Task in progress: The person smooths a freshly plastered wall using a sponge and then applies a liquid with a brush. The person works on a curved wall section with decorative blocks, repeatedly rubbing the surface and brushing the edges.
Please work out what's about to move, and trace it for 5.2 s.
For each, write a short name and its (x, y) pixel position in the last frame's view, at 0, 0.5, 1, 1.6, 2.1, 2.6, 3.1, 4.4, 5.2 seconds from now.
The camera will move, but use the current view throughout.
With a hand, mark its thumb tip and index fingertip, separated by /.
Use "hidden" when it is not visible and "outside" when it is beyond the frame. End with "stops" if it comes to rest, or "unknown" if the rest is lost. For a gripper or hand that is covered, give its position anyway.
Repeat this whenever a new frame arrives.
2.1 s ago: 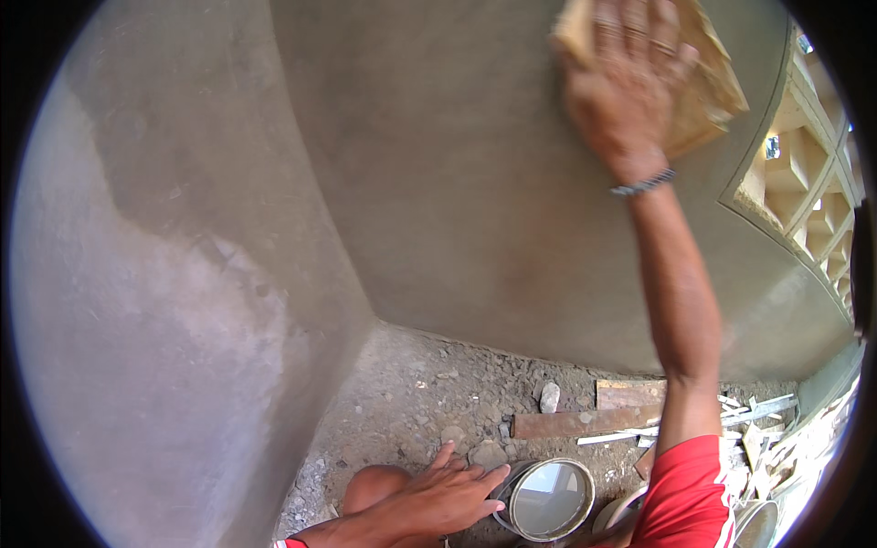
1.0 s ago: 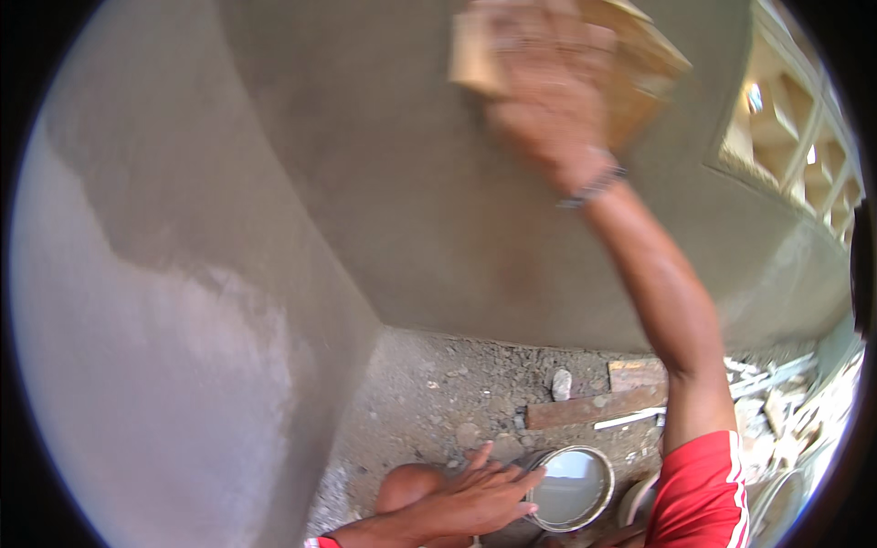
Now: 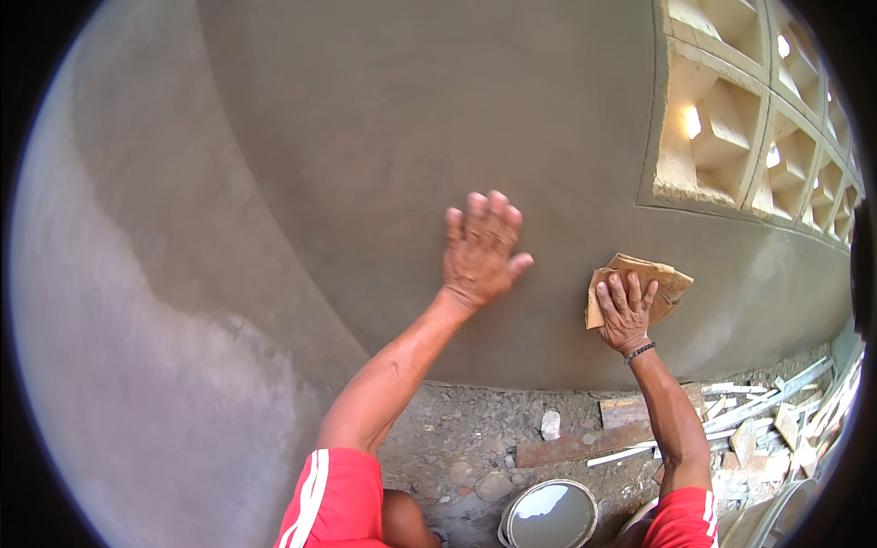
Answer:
folded brown paper pad: (637, 288) (588, 255) (501, 266) (449, 280) (566, 114) (515, 100) (505, 114) (346, 390) (310, 415)
left hand: (529, 258)/(514, 207) (390, 202)/(348, 168) (346, 262)/(315, 249) (270, 306)/(248, 251) (298, 289)/(276, 241) (278, 285)/(260, 239) (266, 290)/(251, 243) unknown
right hand: (594, 307)/(596, 282) (563, 290)/(542, 258) (494, 310)/(455, 292) (445, 320)/(405, 302) (512, 152)/(519, 82) (483, 144)/(456, 86) (477, 151)/(451, 98) (326, 377)/(338, 374) (291, 409)/(317, 394)

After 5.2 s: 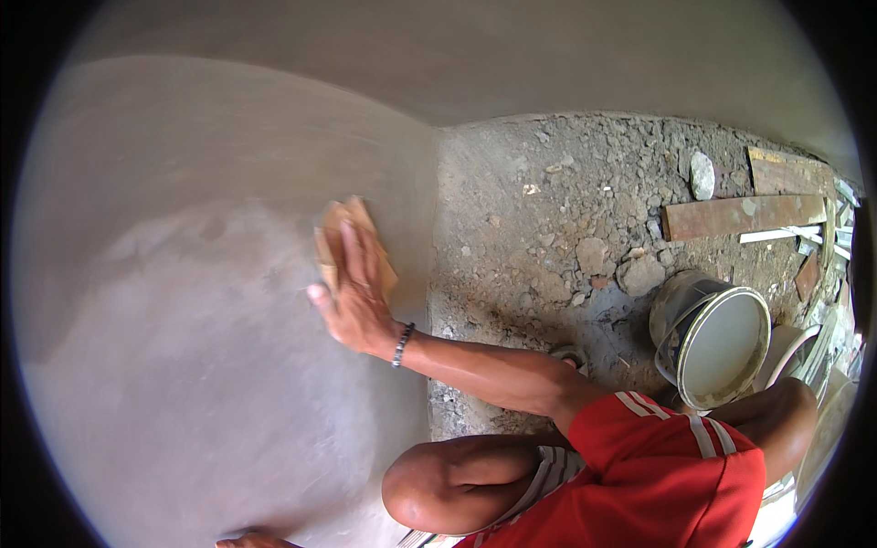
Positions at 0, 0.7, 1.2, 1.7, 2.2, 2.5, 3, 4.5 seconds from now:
folded brown paper pad: (354, 253) (416, 189) (415, 207) (268, 211) (402, 178) (416, 172) (355, 259) hidden
right hand: (321, 263)/(350, 213) (397, 162)/(416, 163) (400, 172)/(422, 171) (202, 266)/(220, 188) (370, 152)/(402, 127) (396, 144)/(424, 135) (314, 276)/(342, 221) unknown

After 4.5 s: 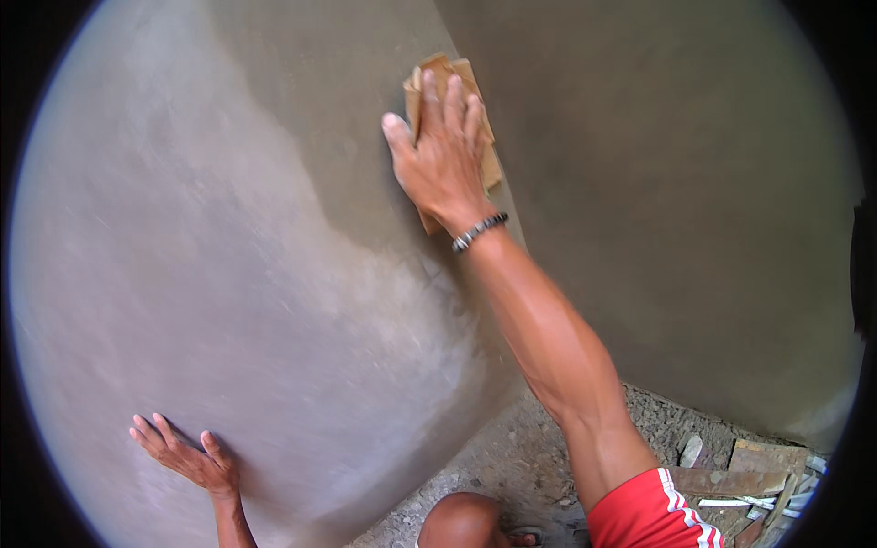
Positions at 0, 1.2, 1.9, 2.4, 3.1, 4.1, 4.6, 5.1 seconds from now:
folded brown paper pad: (451, 137) (295, 65) (379, 15) outside hidden hidden hidden hidden
right hand: (385, 124)/(433, 77) (225, 99)/(290, 50) outside/(419, 19) outside unknown

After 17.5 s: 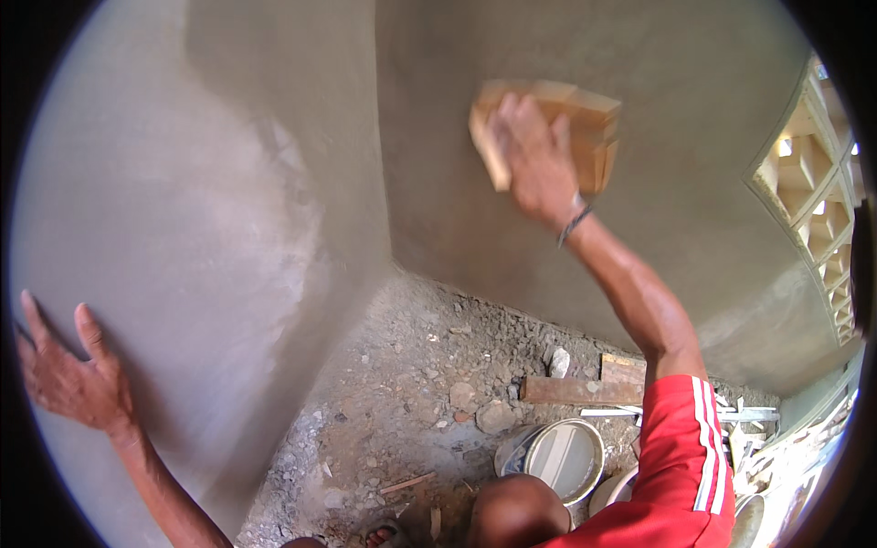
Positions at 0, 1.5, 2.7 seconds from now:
folded brown paper pad: (548, 137) (727, 54) (468, 37)
right hand: (527, 156)/(508, 111) (669, 56)/(681, 9) (425, 68)/(394, 29)

